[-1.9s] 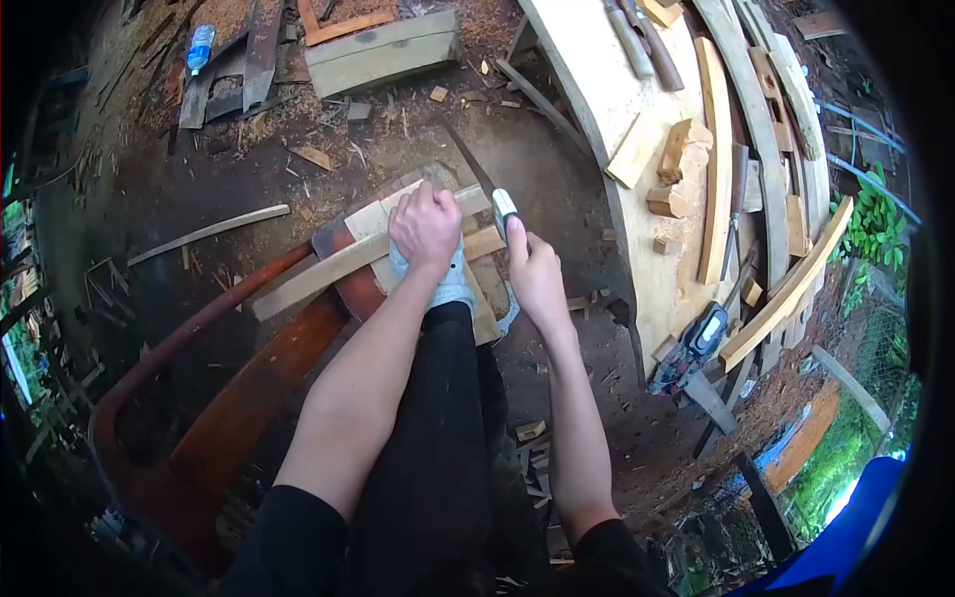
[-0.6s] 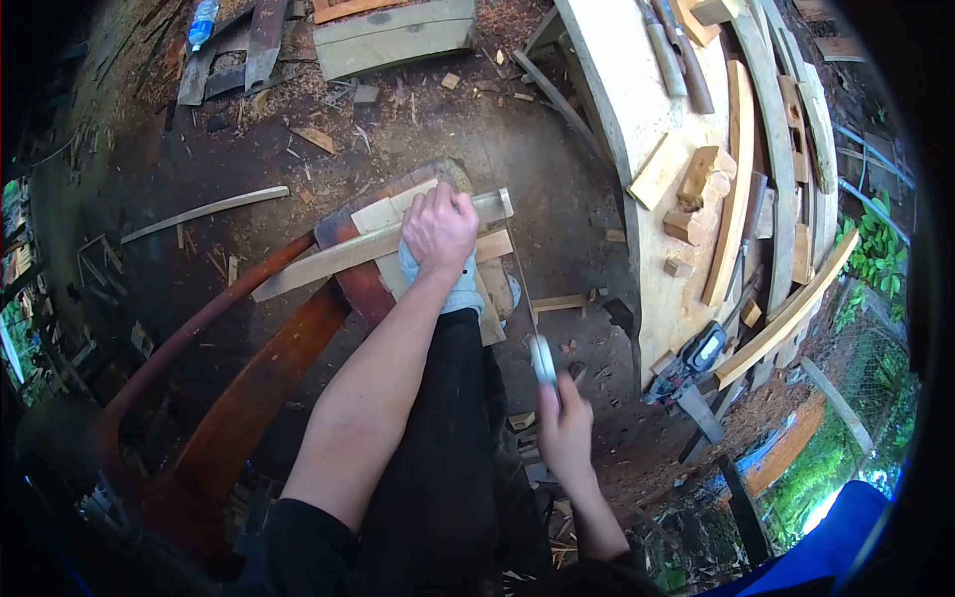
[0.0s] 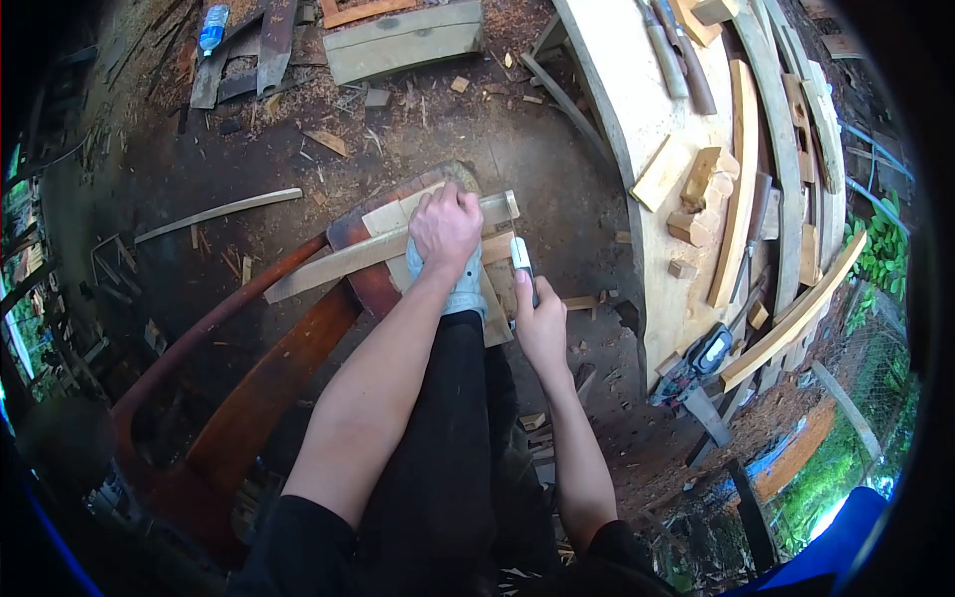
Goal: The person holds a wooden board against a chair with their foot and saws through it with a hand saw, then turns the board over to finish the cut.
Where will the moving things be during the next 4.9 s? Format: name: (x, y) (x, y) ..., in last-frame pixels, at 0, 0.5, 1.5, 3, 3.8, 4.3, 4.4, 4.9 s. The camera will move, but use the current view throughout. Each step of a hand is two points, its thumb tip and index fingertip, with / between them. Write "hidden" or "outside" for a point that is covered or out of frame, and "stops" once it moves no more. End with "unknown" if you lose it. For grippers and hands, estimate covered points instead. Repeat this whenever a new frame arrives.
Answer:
hand saw with black and white handle: (518, 246) (521, 252) (521, 254) (522, 256) (521, 256) (520, 254) (520, 252) (565, 409)
left hand: (462, 196)/(455, 204) (462, 196)/(453, 200) (454, 201)/(445, 207) (408, 460)/(333, 453) (378, 460)/(335, 453) (473, 194)/(480, 193) (471, 192)/(453, 180) (461, 205)/(455, 214)
right hand: (519, 276)/(526, 297) (522, 279)/(528, 297) (523, 281)/(535, 296) (523, 281)/(535, 299) (524, 281)/(535, 299) (523, 281)/(534, 298) (524, 281)/(533, 299) (562, 437)/(567, 450)

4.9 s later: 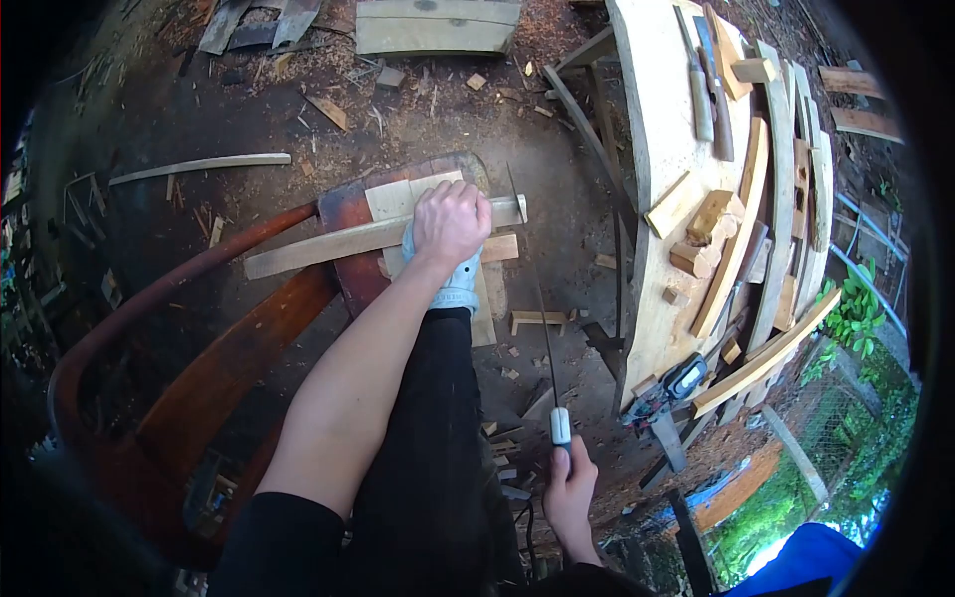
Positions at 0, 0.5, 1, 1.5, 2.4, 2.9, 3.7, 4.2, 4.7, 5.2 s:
hand saw with black and white handle: (560, 416) (527, 220) (538, 260) (539, 285) (539, 294) (543, 313) (531, 235) (565, 403) (523, 210) (523, 207)
right hand: (556, 445)/(556, 459) (531, 243)/(527, 277) (538, 290)/(530, 323) (531, 322)/(525, 345) (536, 332)/(529, 356) (537, 345)/(535, 357) (528, 271)/(531, 299) (556, 435)/(557, 444) (521, 233)/(524, 264) (523, 230)/(526, 264)

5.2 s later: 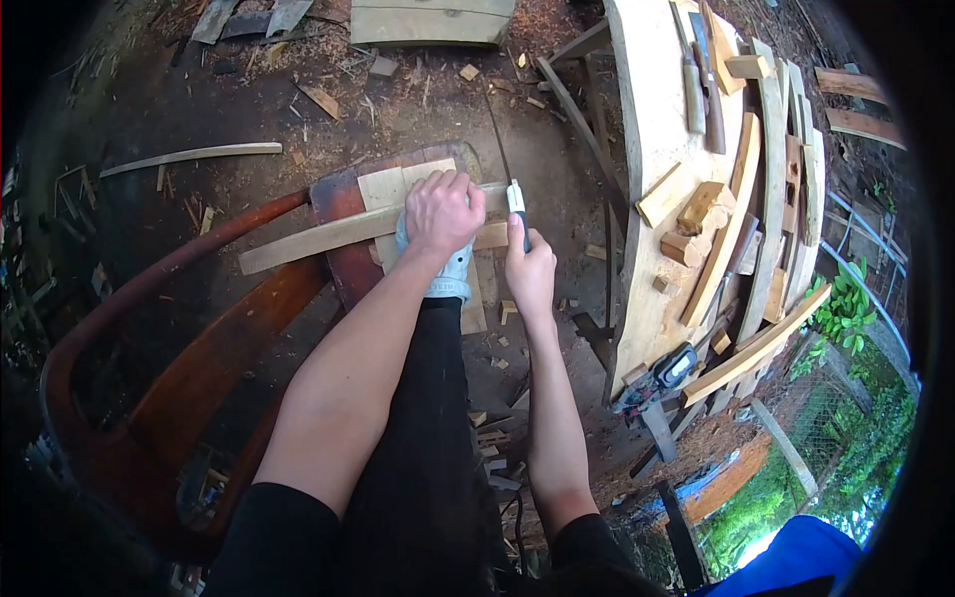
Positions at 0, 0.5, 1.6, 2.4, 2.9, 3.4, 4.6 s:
hand saw with black and white handle: (515, 194) (514, 188) (557, 393) (552, 401) (521, 233) (544, 358) (545, 391)
right hand: (515, 217)/(518, 251) (513, 212)/(518, 246) (550, 415)/(553, 420) (546, 427)/(549, 428) (521, 256)/(523, 274) (540, 390)/(543, 398) (541, 415)/(544, 430)

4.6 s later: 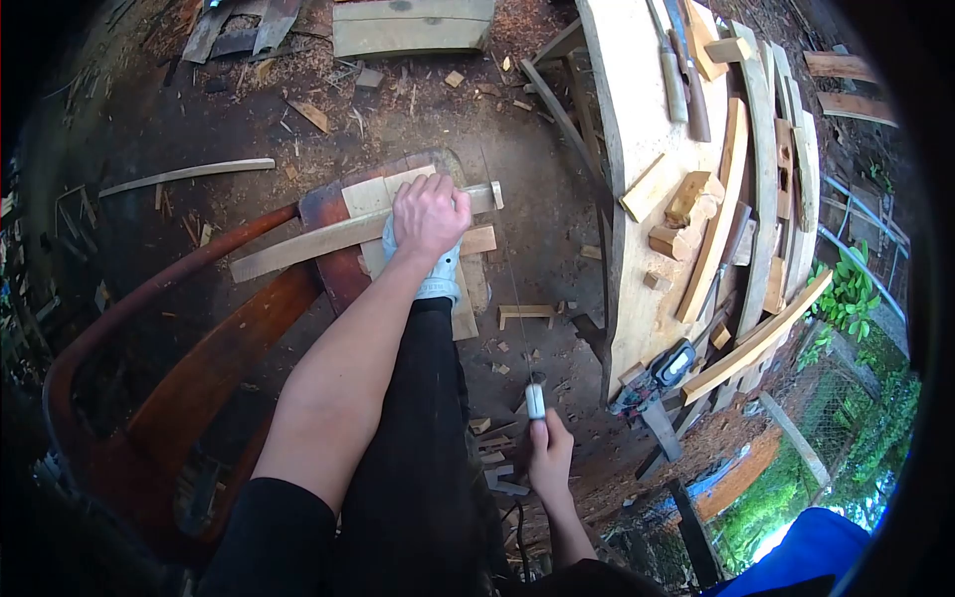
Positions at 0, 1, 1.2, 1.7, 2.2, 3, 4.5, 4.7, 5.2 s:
hand saw with black and white handle: (534, 394) (539, 380) (549, 370) (541, 366) (526, 320) (498, 207) (500, 206) (496, 200) (497, 198)
right hand: (530, 419)/(535, 434) (533, 429)/(540, 427) (551, 425)/(545, 424) (543, 423)/(537, 419) (526, 367)/(524, 381) (502, 235)/(503, 277) (504, 228)/(510, 264) (497, 218)/(502, 255) (500, 222)/(501, 264)

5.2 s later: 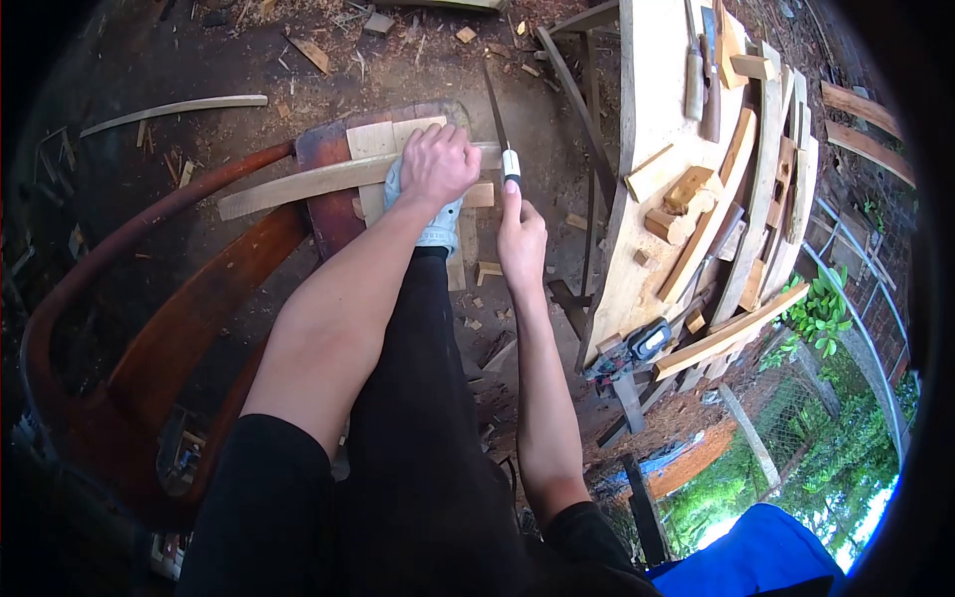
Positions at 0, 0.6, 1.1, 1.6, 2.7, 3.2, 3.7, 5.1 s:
hand saw with black and white handle: (510, 158) (555, 383) (510, 168) (509, 174) (539, 373) (548, 373) (544, 339) (529, 307)
right hand: (511, 182)/(504, 222) (557, 415)/(543, 431) (513, 186)/(505, 225) (511, 193)/(504, 225) (538, 397)/(531, 418) (545, 397)/(541, 417) (541, 360)/(537, 383) (525, 334)/(521, 352)

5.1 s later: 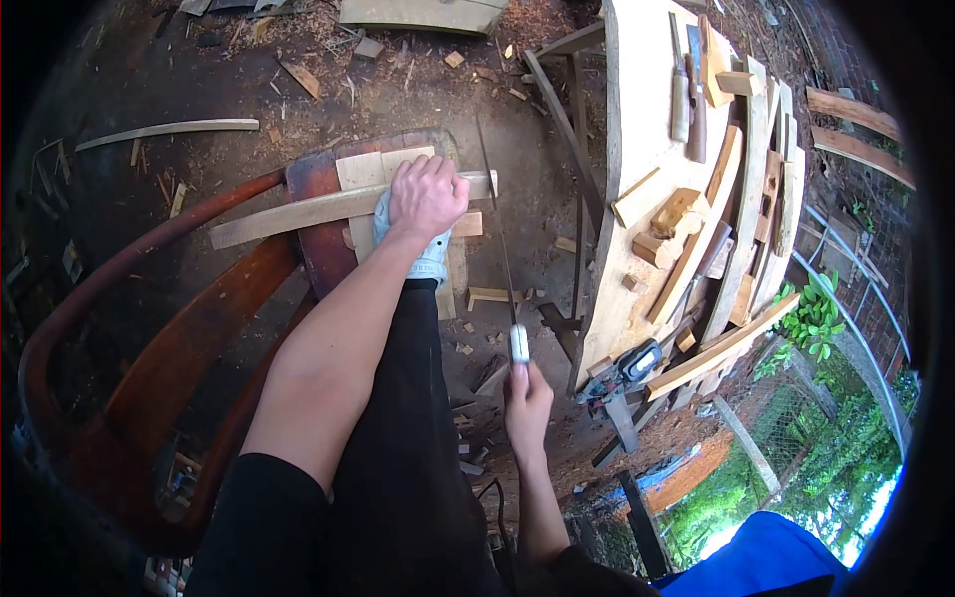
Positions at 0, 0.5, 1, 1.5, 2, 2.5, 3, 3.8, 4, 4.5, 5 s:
hand saw with black and white handle: (518, 336) (519, 363) (497, 220) (502, 269) (528, 452) (496, 213) (499, 274) (496, 229) (496, 225) (527, 405) (497, 210)
right hand: (514, 363)/(511, 381) (515, 381)/(511, 401) (497, 234)/(490, 264) (499, 295)/(495, 319) (528, 462)/(521, 474) (497, 226)/(488, 257) (500, 302)/(494, 324) (497, 246)/(491, 265) (497, 257)/(491, 283) (523, 422)/(521, 433) (497, 229)/(490, 254)

